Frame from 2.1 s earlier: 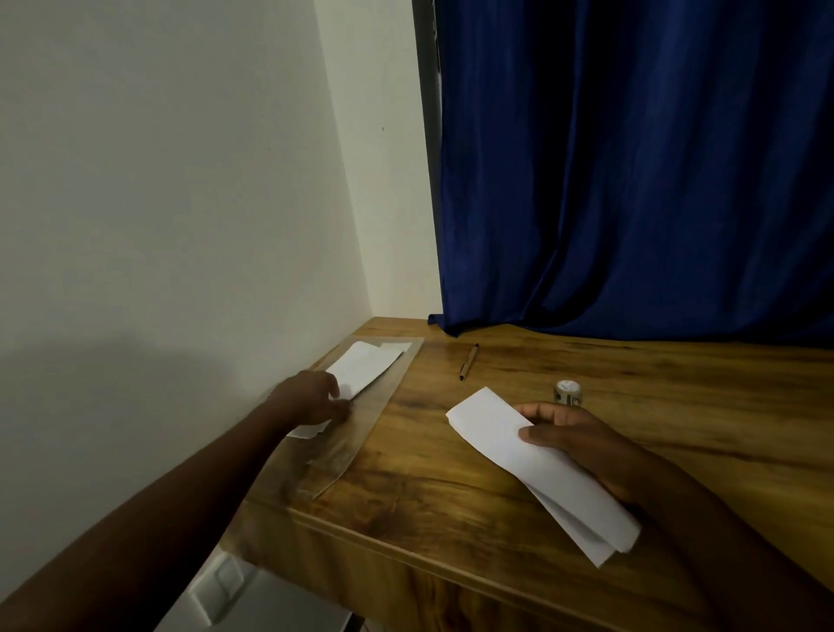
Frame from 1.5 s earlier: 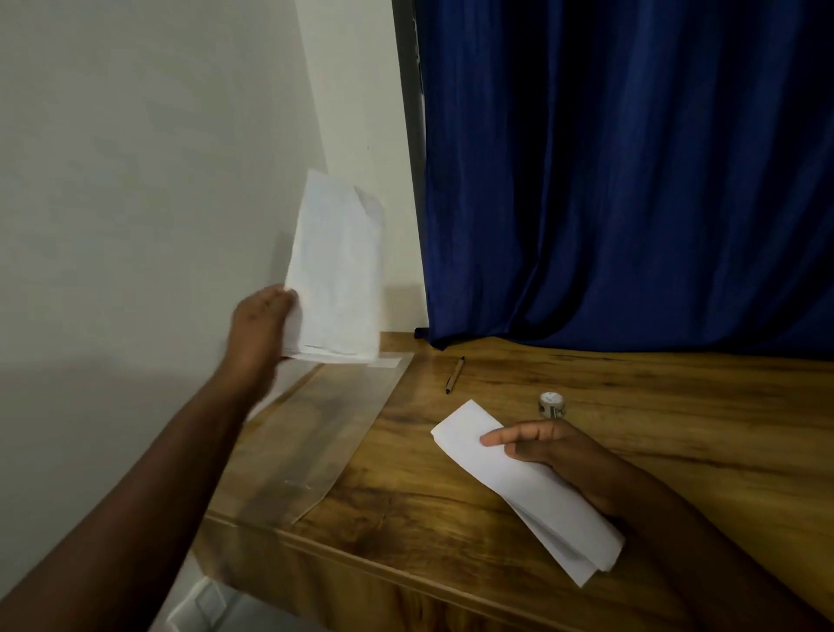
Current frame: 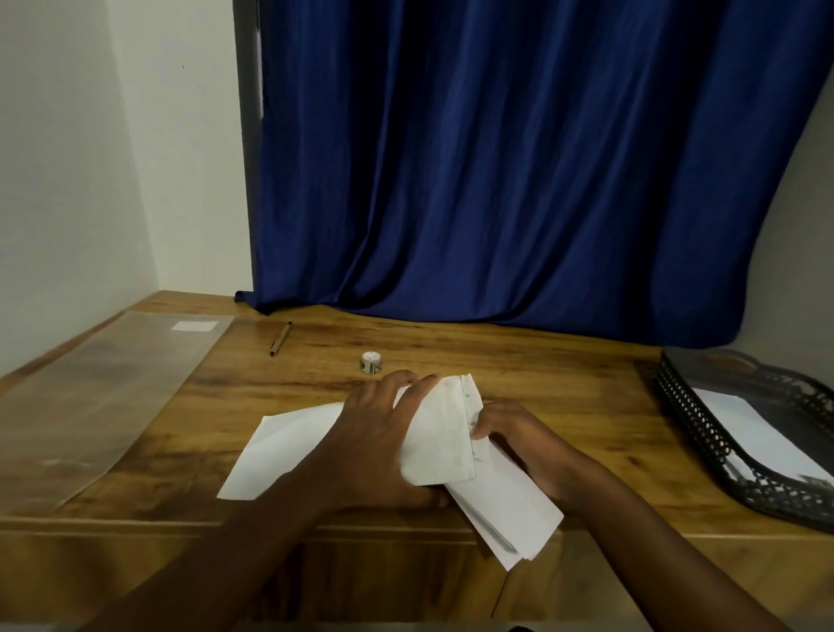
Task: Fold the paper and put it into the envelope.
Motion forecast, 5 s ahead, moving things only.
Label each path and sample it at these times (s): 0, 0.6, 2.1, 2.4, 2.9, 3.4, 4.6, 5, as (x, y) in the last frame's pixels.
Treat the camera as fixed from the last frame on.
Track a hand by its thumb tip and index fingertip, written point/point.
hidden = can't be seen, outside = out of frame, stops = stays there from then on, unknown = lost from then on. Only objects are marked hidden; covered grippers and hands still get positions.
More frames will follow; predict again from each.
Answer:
folded white paper: (500, 495) (499, 506) (551, 474) (544, 466) (501, 466) (471, 426) hidden hidden
white envelope: (319, 437) (322, 434) (315, 425) (317, 418) (317, 420) (298, 418) (321, 417) (365, 438)
left hand: (444, 500)/(437, 373) (458, 503)/(453, 373) (427, 481)/(433, 366) (431, 483)/(446, 371) (427, 480)/(442, 372) (413, 461)/(415, 357) (439, 472)/(437, 360) (460, 437)/(421, 333)
right hand: (462, 425)/(451, 432) (443, 431)/(448, 438) (507, 445)/(498, 436) (495, 444)/(487, 429) (447, 438)/(462, 387) (509, 432)/(511, 443) (471, 403)/(476, 396) (461, 390)/(460, 385)

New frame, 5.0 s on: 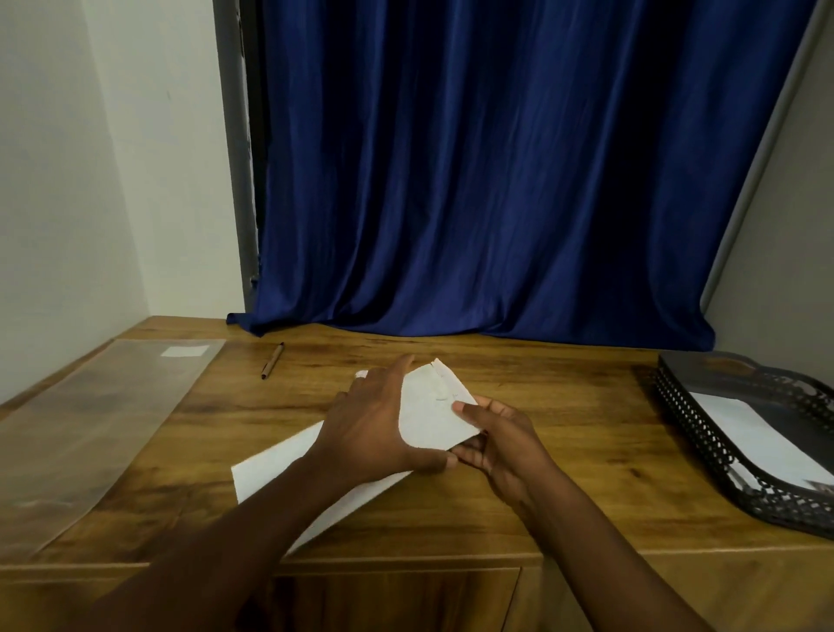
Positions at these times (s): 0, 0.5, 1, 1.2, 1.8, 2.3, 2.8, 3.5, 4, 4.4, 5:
white envelope: (358, 463) (371, 485) (425, 478) (423, 485) (428, 493) (413, 494) (385, 454) (350, 442) (343, 447) stops
small roll of stamps: (362, 374) (362, 374) (362, 374) (362, 374) (362, 374) (362, 374) (362, 374) (362, 374) (362, 374) (359, 381) (391, 374)
left hand: (456, 458)/(412, 351) (392, 390)/(386, 387) (401, 378)/(397, 371) (396, 383)/(400, 375) (404, 389)/(408, 385) (412, 397)/(401, 374) (395, 430)/(397, 420) (343, 462)/(359, 421) (342, 462)/(345, 422) (346, 464)/(344, 422) (365, 399)/(358, 367)
right hand: (455, 408)/(455, 403) (420, 390)/(418, 394) (434, 386)/(431, 378) (427, 387)/(424, 376) (422, 388)/(424, 388) (416, 399)/(420, 398) (442, 370)/(440, 370) (420, 415)/(421, 416) (414, 433)/(413, 420) (364, 388)/(370, 388) (395, 387)/(394, 383)

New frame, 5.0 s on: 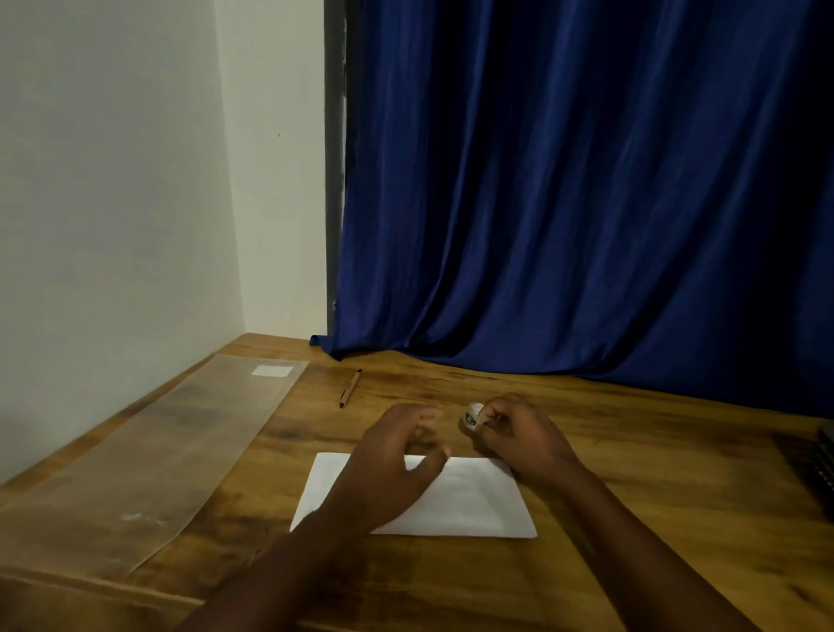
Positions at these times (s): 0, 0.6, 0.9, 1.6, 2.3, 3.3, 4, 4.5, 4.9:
small roll of stamps: (474, 417) (461, 409) (466, 412) (464, 409) (459, 407) (435, 421) stops
postage stamp: hidden hidden hidden hidden (478, 415) (482, 436) (476, 450) (472, 460) (475, 462)
left hand: (450, 449)/(442, 410) (473, 425)/(463, 402) (480, 429)/(466, 404) (477, 422)/(471, 394) (453, 422)/(459, 392) (470, 447)/(439, 394) (466, 440)/(427, 384) (470, 443)/(427, 384) (468, 454)/(429, 385)
right hand: (478, 433)/(478, 428) (477, 422)/(478, 404) (480, 421)/(478, 408) (489, 416)/(482, 414) (491, 414)/(485, 414) (492, 443)/(480, 445) (482, 459)/(478, 470) (479, 463)/(474, 472) (478, 467)/(475, 476)

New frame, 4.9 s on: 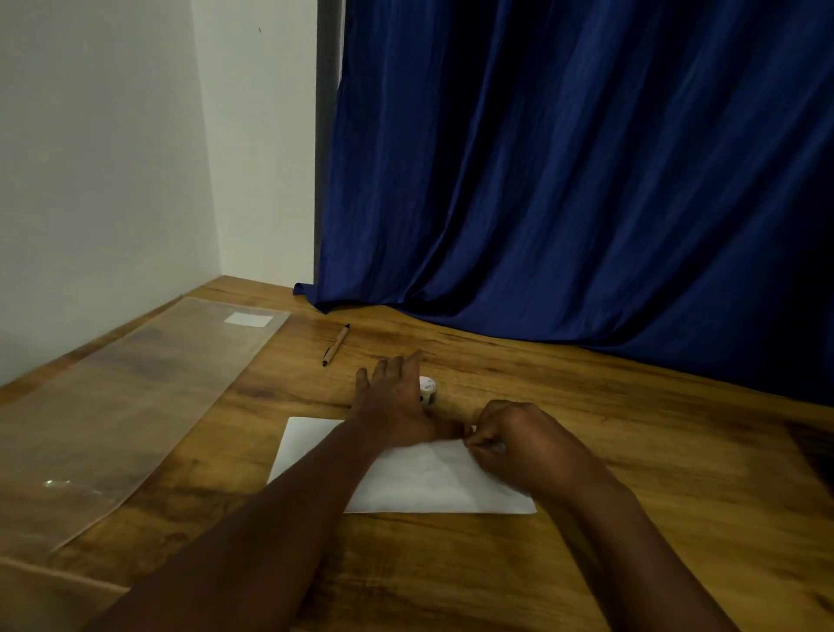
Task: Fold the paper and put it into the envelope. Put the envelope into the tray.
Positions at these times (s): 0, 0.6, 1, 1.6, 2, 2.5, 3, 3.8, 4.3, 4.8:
white envelope: (397, 470) (397, 470) (397, 470) (402, 470) (402, 473) (413, 478) (736, 418) outside outside outside
postage stamp: (469, 439) (474, 442) (475, 441) (476, 442) (488, 440) (519, 476) outside outside outside outside
left hand: (461, 427)/(422, 348) (464, 426)/(421, 350) (463, 423)/(425, 353) (458, 377)/(418, 324) (466, 392)/(449, 403) (460, 400)/(409, 419) (607, 429)/(587, 362) (738, 584)/(705, 522) (739, 584)/(708, 523) (677, 515)/(684, 502)
right hand: (471, 444)/(467, 454) (497, 447)/(470, 441) (503, 435)/(479, 435) (457, 456)/(473, 432) (474, 456)/(485, 433) (460, 448)/(459, 425) (779, 414)/(780, 421) outside outside (687, 440)/(679, 424)

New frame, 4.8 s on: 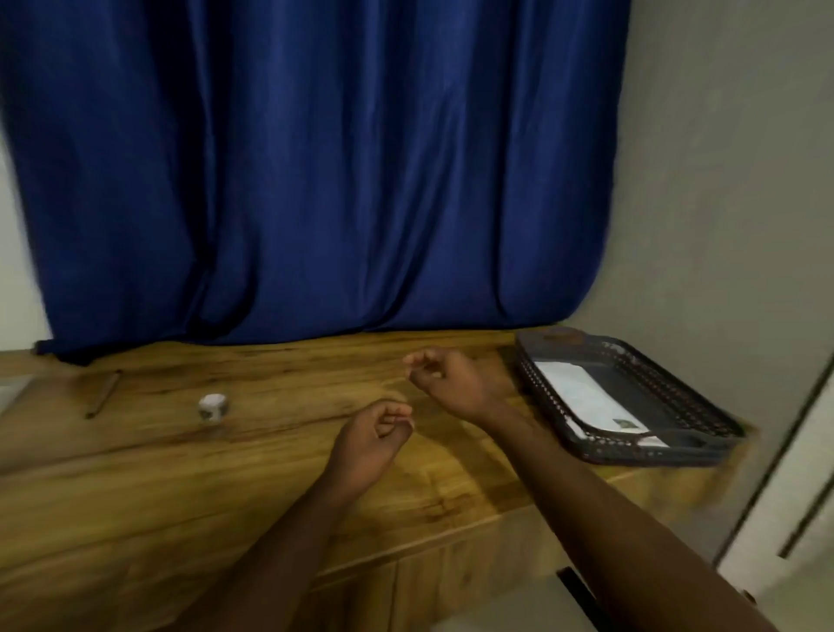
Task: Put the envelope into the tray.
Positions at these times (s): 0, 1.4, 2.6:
small roll of stamps: (212, 407) (97, 396) hidden
left hand: (411, 429)/(414, 418) (116, 396)/(111, 383) (72, 403)/(65, 360)
right hand: (410, 376)/(407, 368) (233, 426)/(251, 396) (230, 427)/(250, 394)

